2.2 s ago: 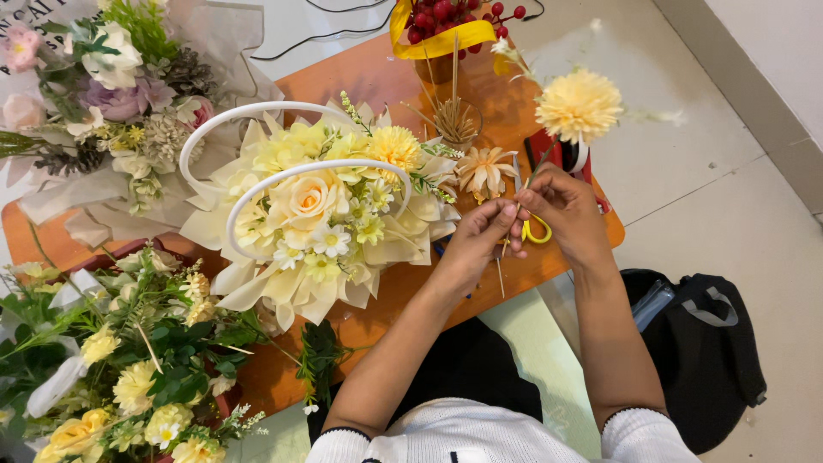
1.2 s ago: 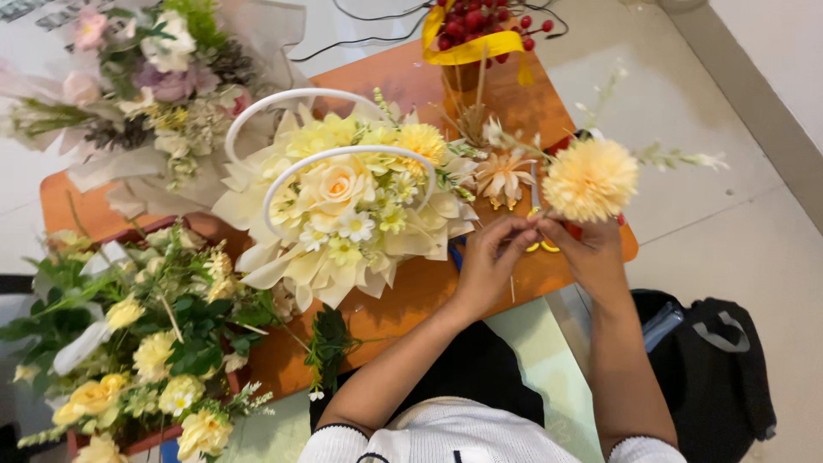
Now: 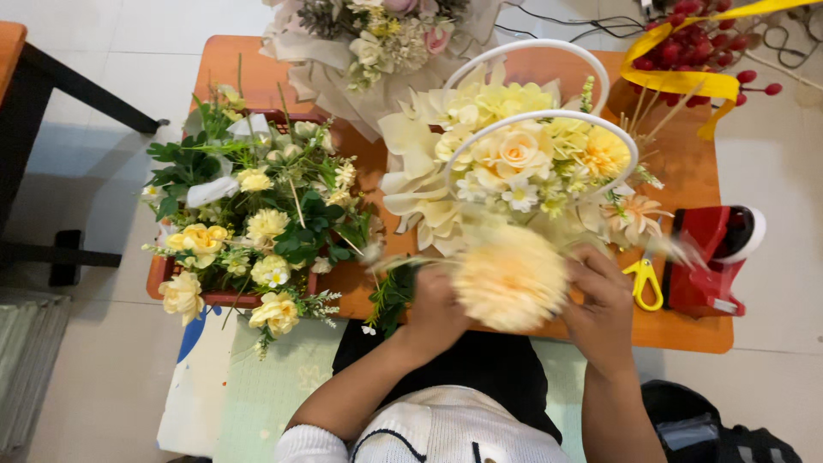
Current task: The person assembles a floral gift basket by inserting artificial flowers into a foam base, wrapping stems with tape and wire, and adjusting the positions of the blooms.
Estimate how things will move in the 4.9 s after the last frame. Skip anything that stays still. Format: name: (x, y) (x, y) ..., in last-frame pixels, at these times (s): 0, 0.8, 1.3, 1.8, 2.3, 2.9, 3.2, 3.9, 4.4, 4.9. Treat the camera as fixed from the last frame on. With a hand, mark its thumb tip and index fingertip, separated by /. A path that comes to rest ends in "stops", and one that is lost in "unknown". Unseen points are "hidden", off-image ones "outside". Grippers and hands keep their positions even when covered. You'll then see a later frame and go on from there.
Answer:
peach pompom chrysanthemum stem: (509, 278) (271, 91) (304, 73) (322, 57) (390, 74) (417, 104) (435, 143) (425, 153) (431, 148) (437, 141)
left hand: (491, 287)/(486, 280) (337, 151)/(334, 143) (347, 138)/(345, 130) (363, 127)/(363, 123) (425, 150)/(418, 145) (431, 170)/(426, 159) (427, 181)/(422, 169) (409, 175)/(413, 173) (400, 165)/(408, 182) (394, 168)/(413, 162)
right hand: (541, 275)/(545, 270) (397, 213)/(395, 164) (409, 206)/(413, 163) (395, 207)/(407, 182) (400, 237)/(404, 207) (426, 220)/(415, 205) (537, 190)/(523, 184) (693, 184)/(678, 174) (682, 179)/(667, 169) (684, 185)/(669, 177)

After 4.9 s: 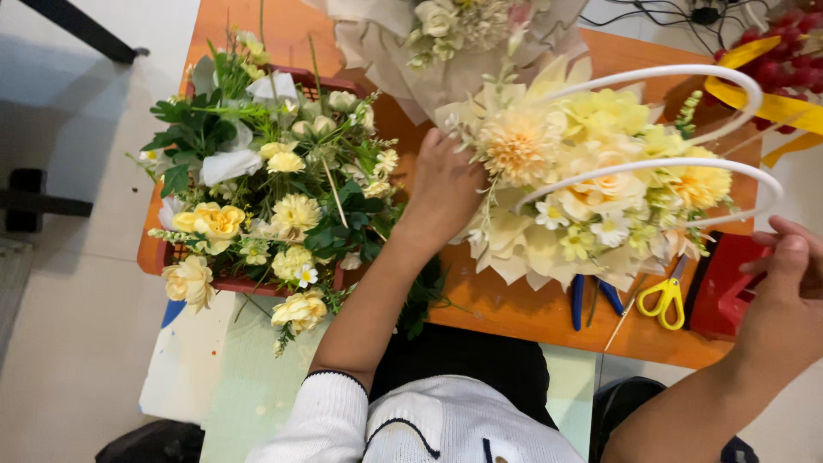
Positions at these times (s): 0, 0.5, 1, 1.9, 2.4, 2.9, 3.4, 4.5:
peach pompom chrysanthemum stem: (518, 144) (519, 144) (517, 153) (487, 146) (494, 146) (500, 144) (508, 151) (511, 141)
yellow flower gift basket with white handles: (594, 184) (594, 184) (594, 184) (594, 184) (594, 184) (572, 177) (586, 179) (576, 174)
left hand: (461, 167)/(486, 164) (466, 162)/(477, 167) (479, 161)/(483, 174) (477, 175)/(476, 152) (501, 172)/(490, 153) (496, 173)/(486, 159) (484, 195)/(488, 177) (497, 165)/(507, 153)
right hand: (798, 239)/(776, 224) (771, 230)/(756, 213) (768, 237)/(753, 227) (783, 252)/(769, 237) (682, 224)/(705, 219) (660, 225)/(642, 212) (664, 221)/(647, 210) (658, 232)/(650, 214)

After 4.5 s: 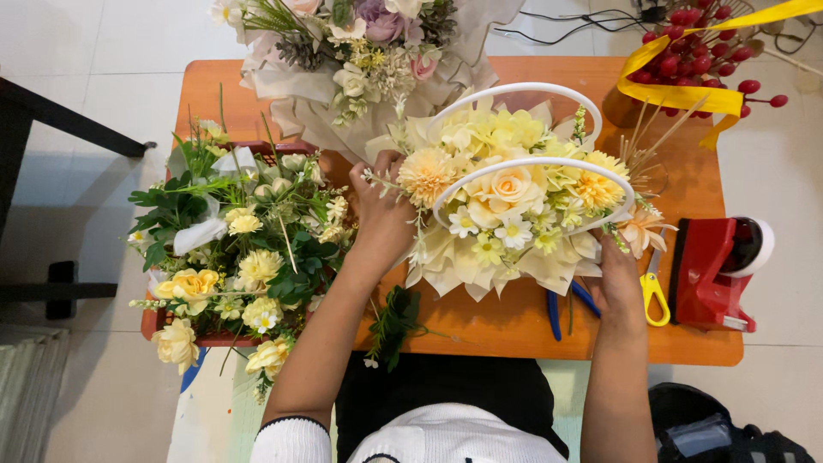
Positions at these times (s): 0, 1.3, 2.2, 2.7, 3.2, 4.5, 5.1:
peach pompom chrysanthemum stem: (427, 175) (421, 187) (421, 187) (424, 181) (419, 197) (428, 186) (425, 191)
left hand: (419, 198)/(424, 186) (373, 209)/(381, 130) (384, 161)/(381, 175) (405, 193)/(408, 165) (397, 188)/(414, 182) (428, 159)/(424, 133) (420, 144)/(414, 127)
right hand: (603, 232)/(595, 216) (618, 224)/(615, 200) (608, 225)/(606, 201) (599, 228)/(603, 204) (605, 229)/(607, 206) (606, 225)/(604, 204) (616, 224)/(618, 200)

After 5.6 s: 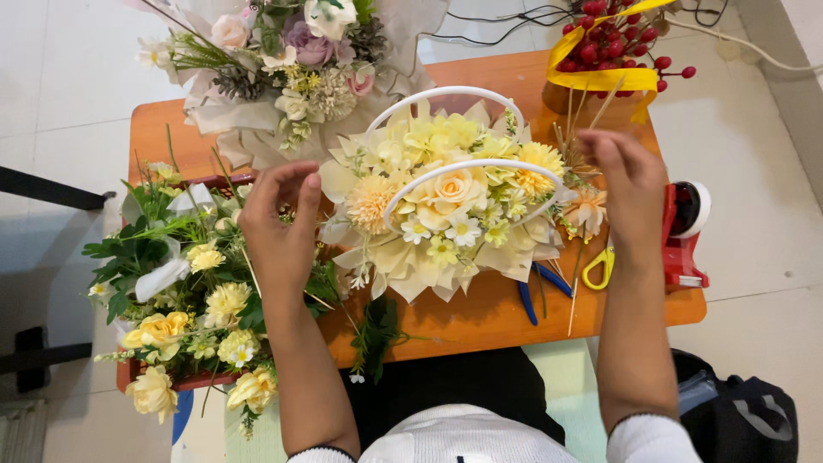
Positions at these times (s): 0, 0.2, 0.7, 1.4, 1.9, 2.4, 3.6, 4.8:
left hand: (318, 176)/(315, 168) (329, 200)/(325, 187) (316, 222)/(316, 211) (317, 190)/(325, 183) (371, 192)/(358, 190) (380, 204)/(363, 164) (347, 179)/(356, 168) (370, 224)/(357, 182)
right hand: (599, 136)/(584, 129) (541, 129)/(528, 120) (566, 182)/(553, 142) (545, 142)/(535, 130) (550, 139)/(572, 110) (538, 135)/(568, 102) (562, 167)/(574, 152) (576, 172)/(582, 168)

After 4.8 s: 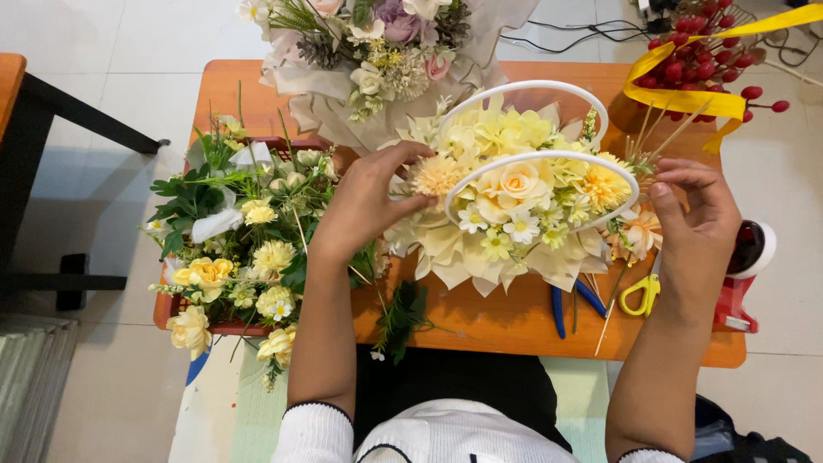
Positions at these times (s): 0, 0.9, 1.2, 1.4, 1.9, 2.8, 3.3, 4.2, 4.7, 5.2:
left hand: (436, 201)/(431, 158) (418, 207)/(436, 161) (412, 197)/(444, 166) (442, 183)/(433, 148) (409, 162)/(406, 134) (402, 197)/(397, 184) (409, 180)/(396, 157) (443, 246)/(436, 229) (470, 263)/(475, 255) (469, 272)/(466, 264)
right hand: (656, 183)/(664, 179) (645, 188)/(654, 182) (644, 187)/(652, 184) (645, 186)/(654, 183) (644, 187)/(653, 184) (667, 197)/(665, 189) (663, 187)/(655, 179) (615, 238)/(622, 241) (543, 246)/(539, 252) (545, 253)/(529, 254)

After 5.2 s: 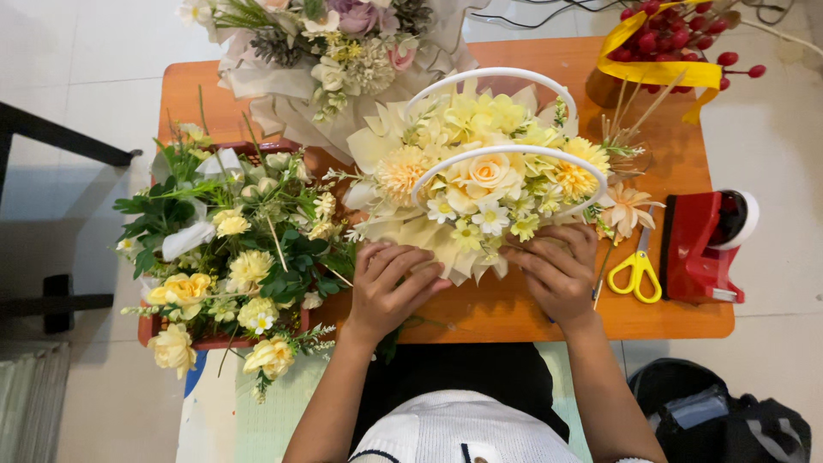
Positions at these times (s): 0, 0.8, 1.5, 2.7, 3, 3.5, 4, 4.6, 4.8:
yellow flower gift basket with white handles: (480, 179) (499, 174) stops
golden yellow rose sprig: (183, 289) (183, 289) (183, 289) (183, 300) (178, 284) (232, 235) (251, 241) (248, 249) (255, 257)
pale yellow ruffled peony stem: (172, 347) (172, 347) (172, 347) (172, 347) (169, 344) (137, 306) (164, 289) (148, 333) (148, 333)
left hand: (448, 277)/(444, 269) (75, 383)/(120, 403) outside/(67, 411) (129, 365)/(125, 364) (144, 354)/(144, 350) (130, 331)/(121, 329) (166, 295)/(162, 294) (134, 320)/(143, 296) (117, 343)/(128, 320)
right hand: (524, 251)/(508, 253) (329, 339)/(307, 339) (297, 304)/(267, 293) (188, 298)/(192, 290) (184, 284)/(181, 275) (246, 239)/(252, 231) (251, 241)/(237, 227) (249, 234)/(228, 223) (247, 254)/(233, 229)

